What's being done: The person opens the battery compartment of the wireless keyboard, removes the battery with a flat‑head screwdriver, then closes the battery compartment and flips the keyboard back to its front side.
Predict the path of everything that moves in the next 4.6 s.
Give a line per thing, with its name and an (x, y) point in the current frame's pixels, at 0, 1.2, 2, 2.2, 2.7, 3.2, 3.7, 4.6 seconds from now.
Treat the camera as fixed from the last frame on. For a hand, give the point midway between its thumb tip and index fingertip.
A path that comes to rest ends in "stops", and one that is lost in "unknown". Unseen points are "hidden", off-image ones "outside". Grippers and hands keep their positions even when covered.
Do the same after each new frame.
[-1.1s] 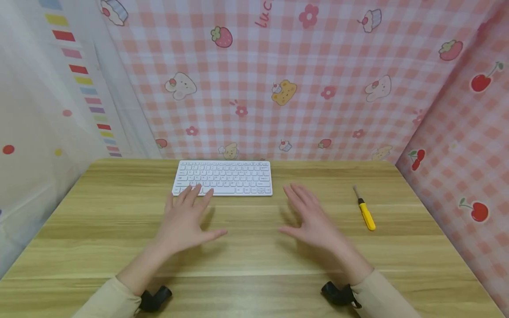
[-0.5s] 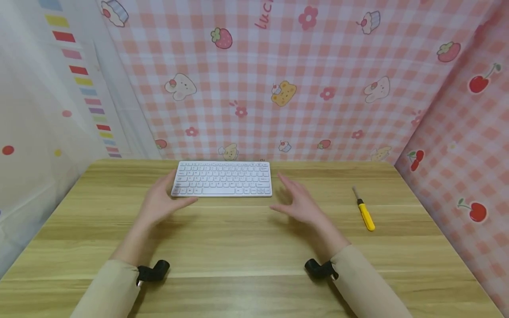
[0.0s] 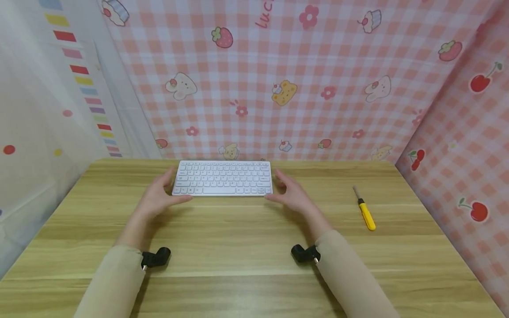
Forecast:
white wireless keyboard: (224, 178) (227, 185) (238, 191) (244, 196) (252, 208) (253, 219) stops
left hand: (185, 180) (188, 184) (194, 191) (196, 195) (202, 208) (202, 218) (203, 220) (202, 213)
right hand: (268, 181) (270, 180) (285, 187) (291, 192) (301, 204) (302, 213) stops

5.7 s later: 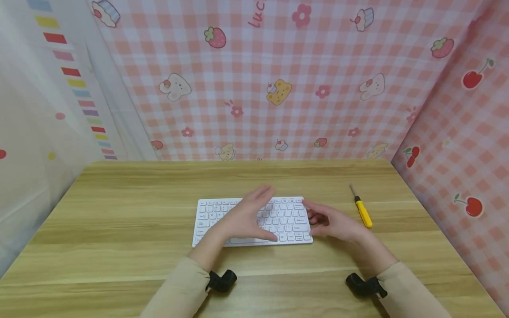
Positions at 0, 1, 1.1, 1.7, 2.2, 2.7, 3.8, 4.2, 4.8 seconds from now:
white wireless keyboard: (252, 221) (252, 221) (252, 222) (253, 216) (268, 196) (279, 187) (286, 187) (282, 194) (273, 199)
left hand: (273, 210) (302, 223) (303, 223) (308, 210) (311, 178) (296, 154) (271, 155) (250, 171) (230, 185)
right hand: (302, 214) (319, 202) (322, 201) (327, 192) (309, 198) (305, 196) (301, 202) (309, 202) (313, 200)

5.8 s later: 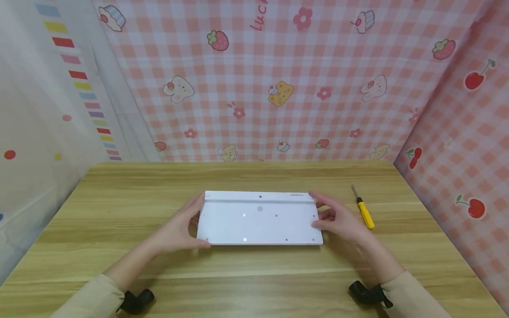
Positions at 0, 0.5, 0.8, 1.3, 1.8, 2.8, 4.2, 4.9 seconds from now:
white wireless keyboard: (259, 218) (255, 227) (256, 229) stops
small white battery cover: (297, 196) (291, 205) (292, 208) stops
left hand: (210, 215) (205, 224) (206, 227) (207, 227) (207, 227) (212, 218) (254, 208) (255, 210)
right hand: (307, 206) (302, 212) (302, 213) (302, 214) (302, 216) (302, 212) (290, 208) (289, 208)

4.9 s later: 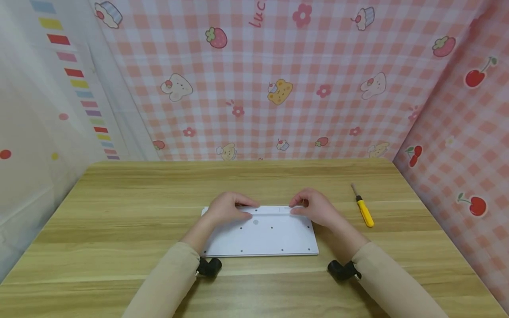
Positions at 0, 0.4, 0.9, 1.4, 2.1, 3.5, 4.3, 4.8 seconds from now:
small white battery cover: (292, 209) (292, 209) (292, 209) (314, 193) (323, 195) stops
right hand: (289, 207) (289, 206) (289, 205) (309, 190) (317, 190) (349, 191) (357, 202) (357, 198)

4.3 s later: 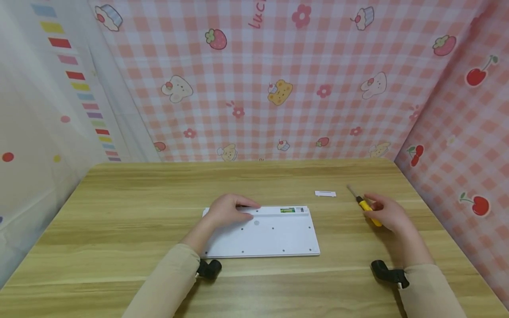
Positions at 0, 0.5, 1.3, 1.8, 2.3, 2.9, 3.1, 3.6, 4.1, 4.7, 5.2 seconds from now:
yellow-handled screwdriver: (366, 207) (364, 199) (340, 193) (325, 192) (318, 193) (316, 194) (315, 194) (308, 192) (314, 194) (319, 196) (314, 192)
right hand: (358, 203) (358, 198) (339, 190) (328, 187) (323, 183) (320, 184) (317, 183) (305, 182) (314, 184) (324, 186) (322, 183)

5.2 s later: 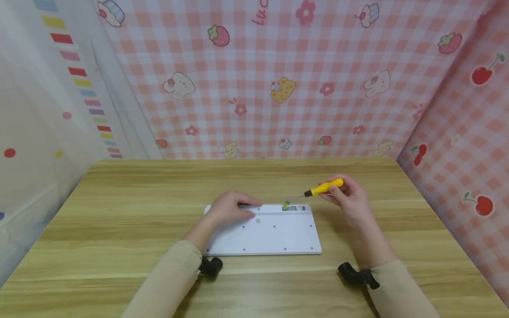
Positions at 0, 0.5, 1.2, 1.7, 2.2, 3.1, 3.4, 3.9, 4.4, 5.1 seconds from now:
yellow-handled screwdriver: (317, 191) (322, 190) (348, 187) (378, 183) (380, 189) (368, 193) stops
right hand: (324, 182) (329, 181) (353, 183) (379, 181) (376, 187) (360, 193) (361, 193) (363, 187) (319, 193) (290, 203)

